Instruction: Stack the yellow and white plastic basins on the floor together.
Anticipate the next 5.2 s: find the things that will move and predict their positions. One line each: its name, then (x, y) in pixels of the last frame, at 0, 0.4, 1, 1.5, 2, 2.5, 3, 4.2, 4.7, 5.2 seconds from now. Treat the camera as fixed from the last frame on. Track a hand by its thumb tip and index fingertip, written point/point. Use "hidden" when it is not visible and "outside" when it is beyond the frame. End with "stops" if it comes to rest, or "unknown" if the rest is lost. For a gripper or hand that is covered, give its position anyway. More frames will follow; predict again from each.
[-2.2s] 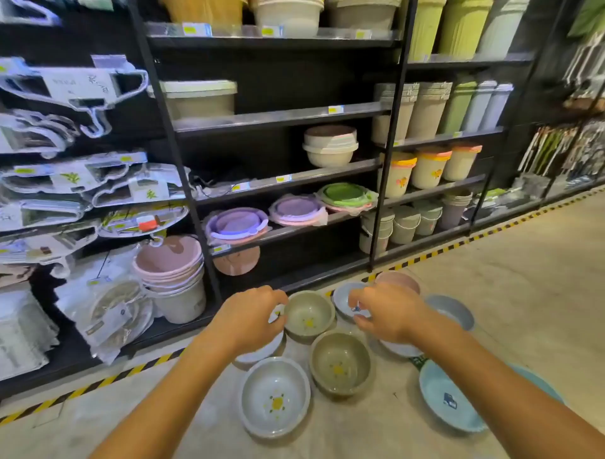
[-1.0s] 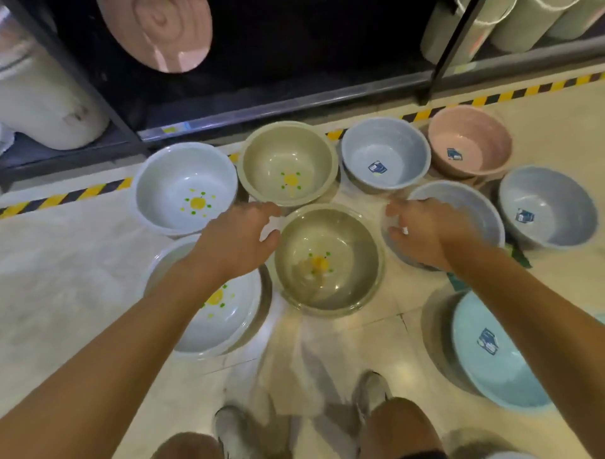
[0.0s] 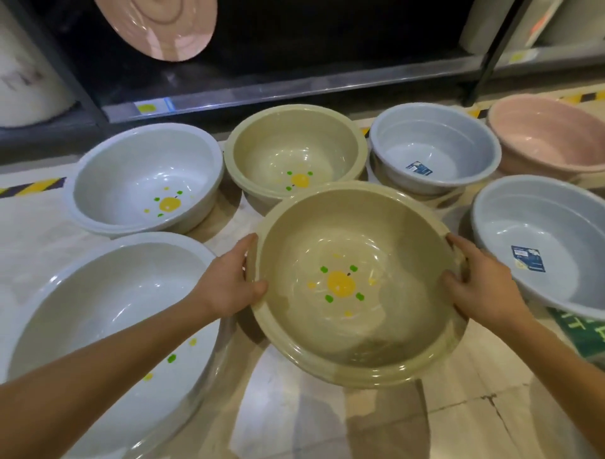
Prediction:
olive-yellow plastic basin with fruit print: (357, 282) (268, 238) (102, 314) (95, 341) (111, 347) (91, 313) stops
white plastic basin with fruit print: (145, 178) (145, 178) (145, 178) (145, 178) (145, 178) (145, 178) (145, 178) (157, 185) (116, 167) (108, 260)
left hand: (269, 281)/(261, 234) (132, 241)/(123, 188) outside outside outside outside outside (74, 204)/(54, 179) outside outside
right hand: (444, 276)/(449, 237) (366, 203)/(364, 154) (212, 248)/(205, 203) (203, 273)/(198, 231) (206, 288)/(202, 253) (185, 258)/(201, 244) (117, 131)/(137, 123) (204, 142)/(198, 123) (186, 95)/(167, 58) (177, 187)/(160, 147)

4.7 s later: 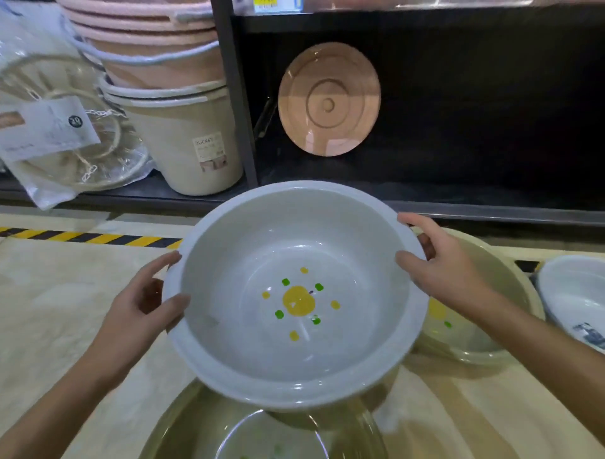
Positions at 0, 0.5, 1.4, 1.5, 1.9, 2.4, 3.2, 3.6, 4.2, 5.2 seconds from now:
white plastic basin with fruit print: (297, 293) (270, 403) outside outside outside (272, 433) stops
olive-yellow plastic basin with fruit print: (477, 298) (477, 298) (477, 298) (477, 298) (477, 298) (477, 298) (477, 298) (460, 297) (461, 295) outside
left hand: (193, 293)/(185, 251) outside/(97, 406) outside outside outside (231, 383)/(218, 345) (412, 290)/(399, 262) (402, 303)/(385, 271) (369, 304)/(344, 261) outside
right hand: (397, 252)/(393, 218) (385, 367)/(375, 317) (366, 458)/(362, 401) (367, 458)/(362, 400) (364, 456)/(361, 405) (340, 356)/(341, 329) (536, 292)/(534, 278) (516, 295)/(515, 269) (522, 279)/(519, 242) (368, 423)/(351, 362)

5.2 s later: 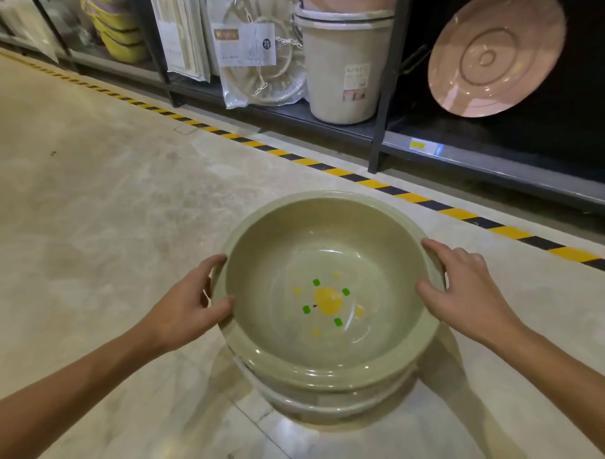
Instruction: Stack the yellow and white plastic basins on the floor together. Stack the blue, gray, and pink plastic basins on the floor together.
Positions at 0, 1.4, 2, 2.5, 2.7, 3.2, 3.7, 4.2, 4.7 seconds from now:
olive-yellow plastic basin with fruit print: (328, 290) (380, 282) hidden hidden hidden hidden hidden hidden hidden
left hand: (238, 298)/(231, 254) (473, 256)/(465, 241) unknown
right hand: (421, 279)/(423, 238) outside unknown

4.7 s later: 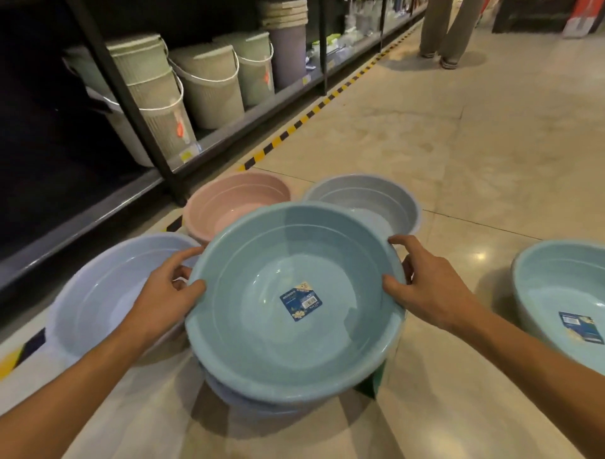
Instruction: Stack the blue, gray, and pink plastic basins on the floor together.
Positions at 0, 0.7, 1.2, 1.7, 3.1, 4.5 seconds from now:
teal-blue plastic basin: (297, 303) (278, 328) (288, 325) stops
gray plastic basin: outside outside outside outside outside (296, 314)
left hand: (208, 278)/(208, 248) (203, 324)/(208, 296) (230, 312)/(222, 284) (602, 414)/(580, 370) outside (214, 282)/(217, 253)
right hand: (378, 275)/(384, 238) (345, 304)/(353, 277) (364, 306)/(370, 282) outside unknown

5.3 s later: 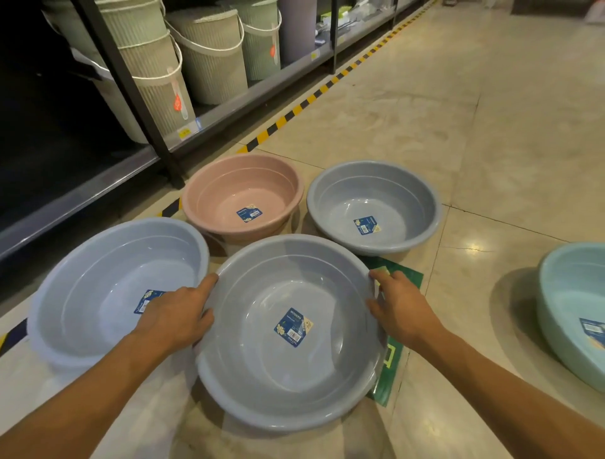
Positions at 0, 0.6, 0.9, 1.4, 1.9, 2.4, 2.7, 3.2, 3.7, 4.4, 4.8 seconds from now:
gray plastic basin: (291, 331) (284, 315) stops
pink plastic basin: outside outside outside outside outside outside outside outside outside (410, 265) (317, 284)
left hand: (220, 304)/(219, 273) (292, 241)/(295, 225) (434, 265)/(436, 233) outside outside outside outside outside outside (297, 251)/(304, 200) (207, 280)/(207, 238)
right hand: (365, 296)/(365, 272) (435, 273)/(427, 247) outside/(594, 286) outside unknown

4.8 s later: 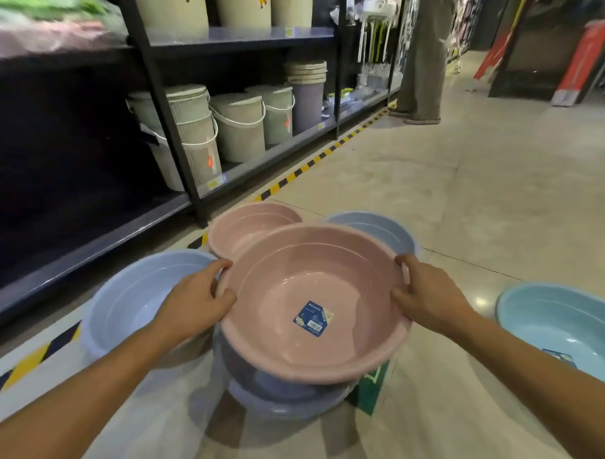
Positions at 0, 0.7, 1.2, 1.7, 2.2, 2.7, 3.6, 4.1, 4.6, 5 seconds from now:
pink plastic basin: (314, 303) (294, 342) (296, 346) (294, 336) stops
teal-blue plastic basin: (558, 331) (558, 331) (558, 331) (558, 331) (558, 331) (558, 331) (572, 375) (565, 359) (544, 299) (458, 269)
left hand: (236, 287)/(237, 258) (226, 328)/(222, 308) (229, 334)/(224, 311) (244, 303)/(239, 293) (308, 220)/(305, 221) (476, 259)/(468, 248) (532, 330)/(521, 297) (521, 313)/(512, 286) (491, 254)/(492, 231) (399, 231)/(400, 206)
right hand: (394, 285)/(395, 260) (354, 315)/(356, 294) (352, 323)/(355, 300) (348, 298)/(349, 284) (386, 222)/(384, 214) (558, 272)/(552, 261) outside outside outside (579, 249)/(568, 220)

